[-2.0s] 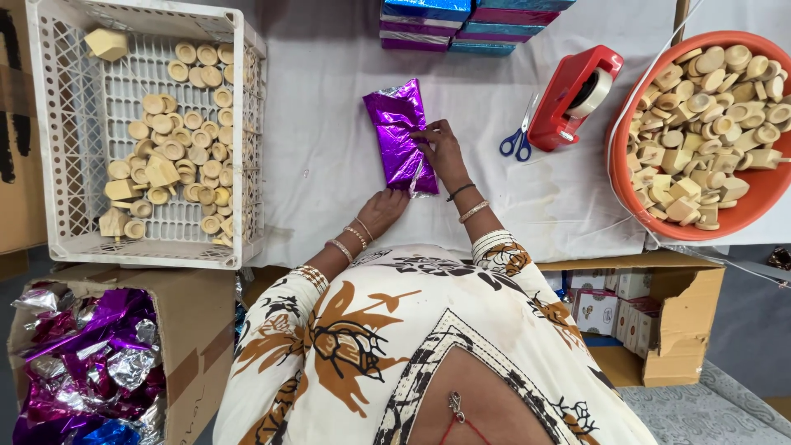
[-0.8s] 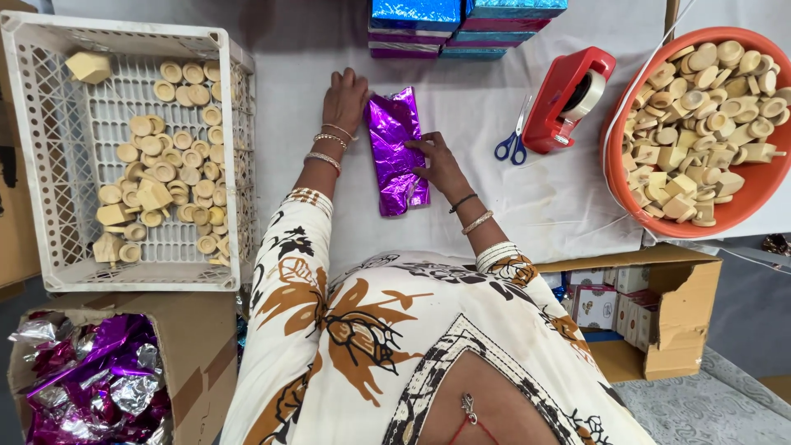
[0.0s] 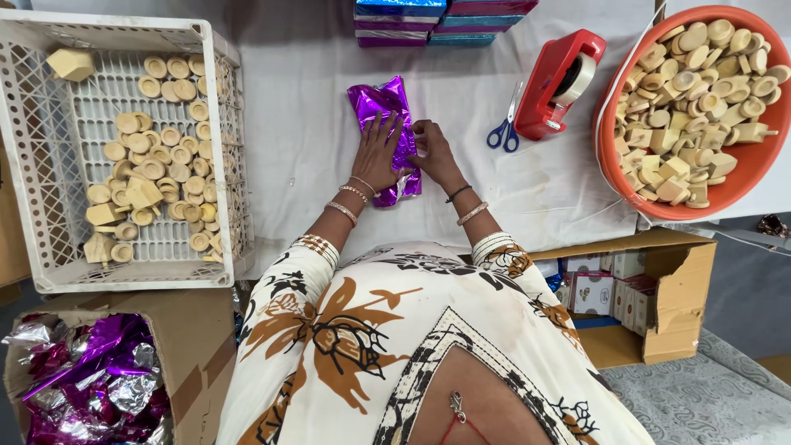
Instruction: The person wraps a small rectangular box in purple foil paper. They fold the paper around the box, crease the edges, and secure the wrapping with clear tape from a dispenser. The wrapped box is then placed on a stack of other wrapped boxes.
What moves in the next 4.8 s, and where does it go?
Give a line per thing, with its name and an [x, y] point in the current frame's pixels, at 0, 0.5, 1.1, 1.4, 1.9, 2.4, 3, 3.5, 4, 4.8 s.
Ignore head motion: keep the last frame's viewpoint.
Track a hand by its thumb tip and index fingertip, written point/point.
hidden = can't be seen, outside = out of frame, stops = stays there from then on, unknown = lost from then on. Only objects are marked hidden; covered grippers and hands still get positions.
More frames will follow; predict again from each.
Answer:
right hand: [407, 156]/[412, 127] [499, 146]/[502, 140] [557, 117]/[560, 116] [563, 114]/[560, 115] [555, 123]/[559, 124] [547, 130]/[547, 130] [546, 131]/[546, 132] [498, 157]/[500, 159] [406, 149]/[411, 146] [408, 148]/[411, 148]

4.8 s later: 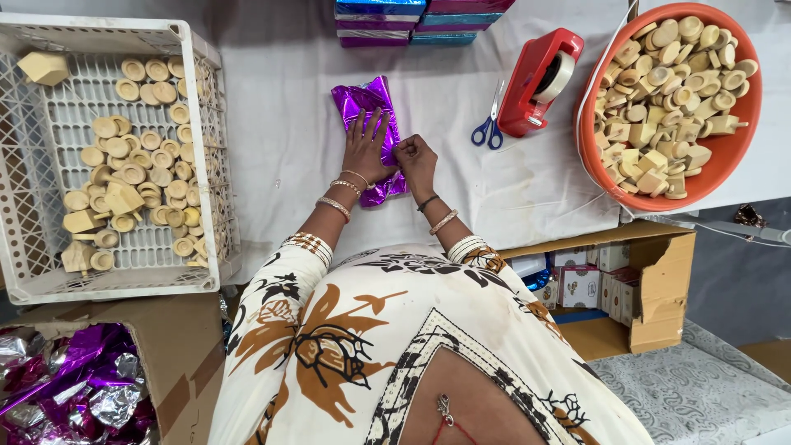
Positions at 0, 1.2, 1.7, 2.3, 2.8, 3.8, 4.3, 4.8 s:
right hand: [396, 146]/[400, 146] [405, 145]/[406, 145] [409, 139]/[408, 134] [514, 126]/[517, 121] [539, 114]/[537, 116] [527, 128]/[530, 130] stops

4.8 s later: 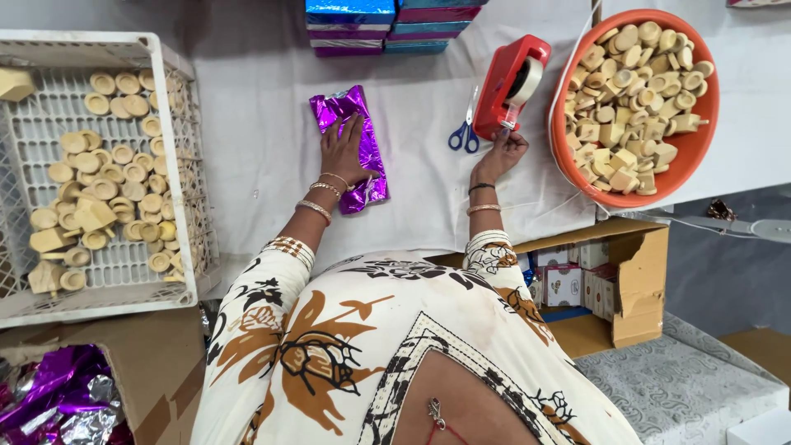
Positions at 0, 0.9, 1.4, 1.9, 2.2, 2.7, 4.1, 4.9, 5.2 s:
box wrapped in purple foil: [350, 148] [351, 149] [354, 149] [353, 150] [351, 150] [354, 149] [352, 141] [374, 144] [376, 144]
left hand: [376, 180]/[361, 114] [378, 178]/[362, 114] [380, 179]/[364, 115] [377, 178]/[363, 116] [378, 177]/[363, 116] [378, 178]/[364, 115] [346, 125]/[310, 103] [373, 136]/[360, 103] [372, 138]/[364, 107]
right hand: [509, 130]/[513, 134] [503, 133]/[509, 133] [453, 133]/[450, 126] [370, 133]/[369, 129] [367, 134]/[369, 129] [369, 135]/[388, 116] [366, 148]/[376, 118] [383, 143]/[393, 116] [398, 128]/[401, 113]

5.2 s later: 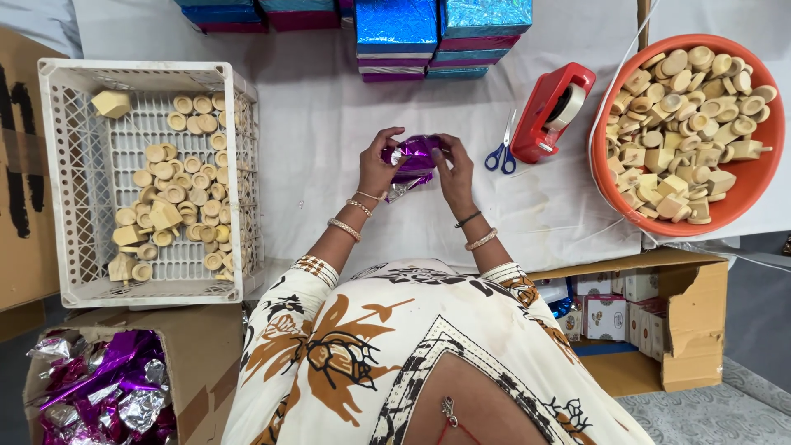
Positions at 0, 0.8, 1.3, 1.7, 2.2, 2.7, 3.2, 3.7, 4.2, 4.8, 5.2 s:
left hand: [409, 157]/[402, 129] [411, 153]/[405, 134] [404, 140]/[402, 133] [417, 154]/[405, 146] [415, 155]/[410, 149] [415, 155]/[413, 152] [418, 152]/[409, 152] [420, 140]/[416, 140] [412, 156]/[404, 132] [411, 162]/[393, 133] [401, 138]/[393, 135]
right hand: [433, 149]/[437, 135] [422, 157]/[452, 121] [423, 153]/[438, 128] [423, 154]/[439, 129] [423, 154]/[440, 129] [424, 154]/[441, 130] [423, 155]/[441, 130] [424, 157]/[439, 132] stops

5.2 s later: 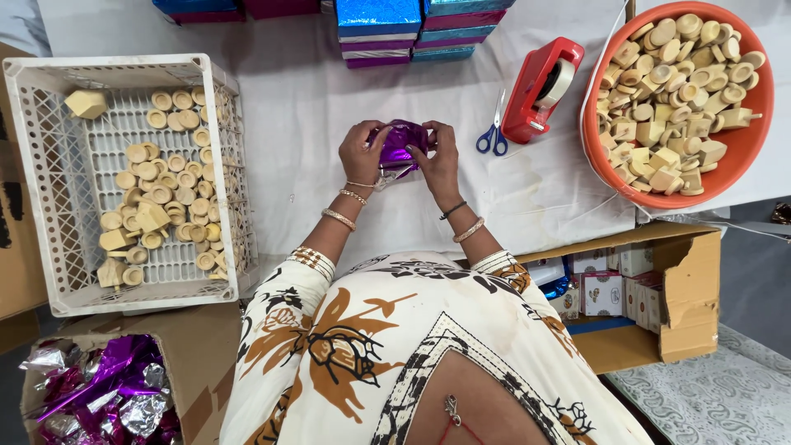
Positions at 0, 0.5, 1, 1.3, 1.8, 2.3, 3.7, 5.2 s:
left hand: [388, 128]/[380, 126] [406, 141]/[380, 105] [408, 137]/[388, 102] [409, 136]/[391, 104] [405, 133]/[395, 117] [406, 131]/[392, 128] [402, 129]/[409, 129] [392, 141]/[384, 137]

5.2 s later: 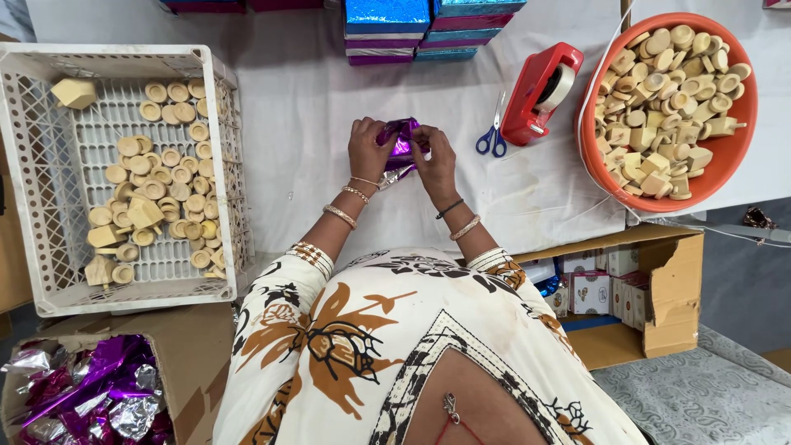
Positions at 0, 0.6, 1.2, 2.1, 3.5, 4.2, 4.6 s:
left hand: [395, 135]/[388, 130] [392, 137]/[378, 123] [388, 146]/[385, 142] [392, 144]/[390, 138] [397, 163]/[403, 138] stops
right hand: [412, 142]/[418, 129] [412, 147]/[405, 136] [408, 145]/[404, 117] [402, 142]/[409, 122] [420, 108]/[411, 102] [401, 130]/[403, 120] [433, 117]/[440, 112]

